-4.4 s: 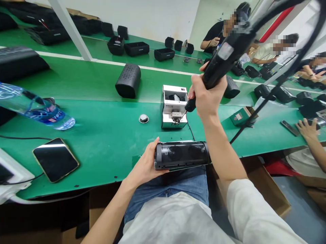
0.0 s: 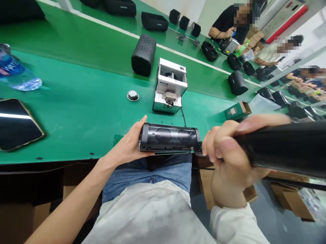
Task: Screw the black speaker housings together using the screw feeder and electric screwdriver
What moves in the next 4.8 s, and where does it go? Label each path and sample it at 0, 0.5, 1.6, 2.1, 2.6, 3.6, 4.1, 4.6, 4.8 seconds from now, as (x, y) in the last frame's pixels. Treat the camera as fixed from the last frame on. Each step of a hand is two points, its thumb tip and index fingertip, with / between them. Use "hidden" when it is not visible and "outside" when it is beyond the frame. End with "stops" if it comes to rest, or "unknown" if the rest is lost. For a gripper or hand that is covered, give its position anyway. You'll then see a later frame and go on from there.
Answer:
black electric screwdriver: (263, 146) (236, 137) (235, 20) (304, 38) outside (277, 150) outside (220, 138) (219, 140)
black speaker housing: (170, 138) (170, 139) (169, 139) (170, 140) (170, 140) (163, 140) (158, 141) (118, 44) (128, 36)

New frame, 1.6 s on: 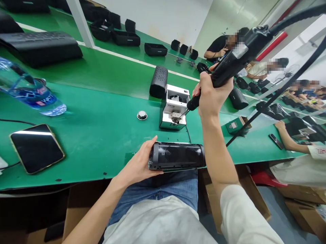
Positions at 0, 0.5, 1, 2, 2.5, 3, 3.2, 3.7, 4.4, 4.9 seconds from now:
black electric screwdriver: (228, 68) (278, 95) outside (279, 169) outside (224, 153) stops
black speaker housing: (177, 157) (178, 157) (179, 158) (172, 159) (169, 159) (136, 79) (142, 70) (157, 79) stops
small round silver speaker driver: (142, 115) (142, 115) (142, 115) (142, 115) (142, 115) (142, 115) (142, 115) (140, 117) (150, 133) (172, 138)
right hand: (202, 69)/(212, 73) (249, 82)/(255, 89) (298, 160)/outside (236, 158)/(242, 159) outside (225, 147)/(221, 146) (225, 147)/(221, 146) (222, 145)/(218, 146) (224, 147)/(220, 146) (224, 145)/(219, 146)

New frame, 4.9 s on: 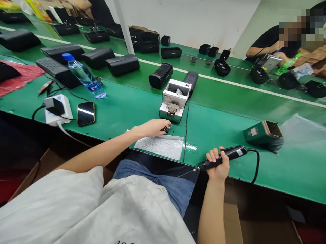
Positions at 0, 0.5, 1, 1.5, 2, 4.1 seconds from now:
black electric screwdriver: (223, 157) (221, 157) (221, 158) (222, 157) (232, 132) hidden
small round silver speaker driver: (167, 128) (182, 134) (180, 127) (161, 125) (173, 84) hidden
left hand: (165, 132)/(170, 128) (179, 139)/(184, 133) (178, 132)/(182, 126) (163, 132)/(163, 125) (174, 95)/(177, 87) (182, 70)/(178, 78)
right hand: (225, 148)/(219, 149) (224, 150)/(218, 148) (224, 150)/(218, 149) (221, 151)/(220, 151) (223, 122)/(226, 123) unknown

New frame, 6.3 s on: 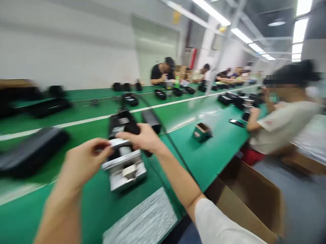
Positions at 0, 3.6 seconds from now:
black electric screwdriver: (130, 129) (167, 127)
right hand: (112, 137)/(128, 142) (149, 150)/(141, 136)

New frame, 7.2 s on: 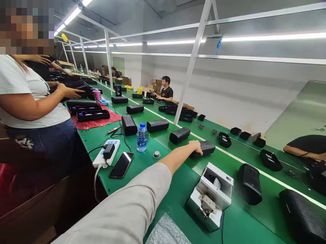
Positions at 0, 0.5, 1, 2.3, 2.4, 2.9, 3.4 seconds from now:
black speaker housing: (203, 148) (200, 131) outside outside outside outside outside
left hand: (204, 148)/(200, 149) (193, 146)/(192, 132) outside outside/(190, 240) outside/(188, 240) outside outside/(199, 225)

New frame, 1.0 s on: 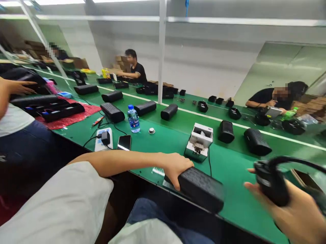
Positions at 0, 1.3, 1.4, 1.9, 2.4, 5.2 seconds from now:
black electric screwdriver: (271, 183) hidden hidden hidden (238, 192) hidden
black speaker housing: (198, 188) (194, 184) (194, 184) (195, 186) (205, 176) (195, 185)
left hand: (179, 191)/(191, 171) (189, 181)/(191, 167) (189, 178)/(190, 167) (181, 189)/(179, 175) (189, 178)/(195, 158) (179, 179)/(179, 161)

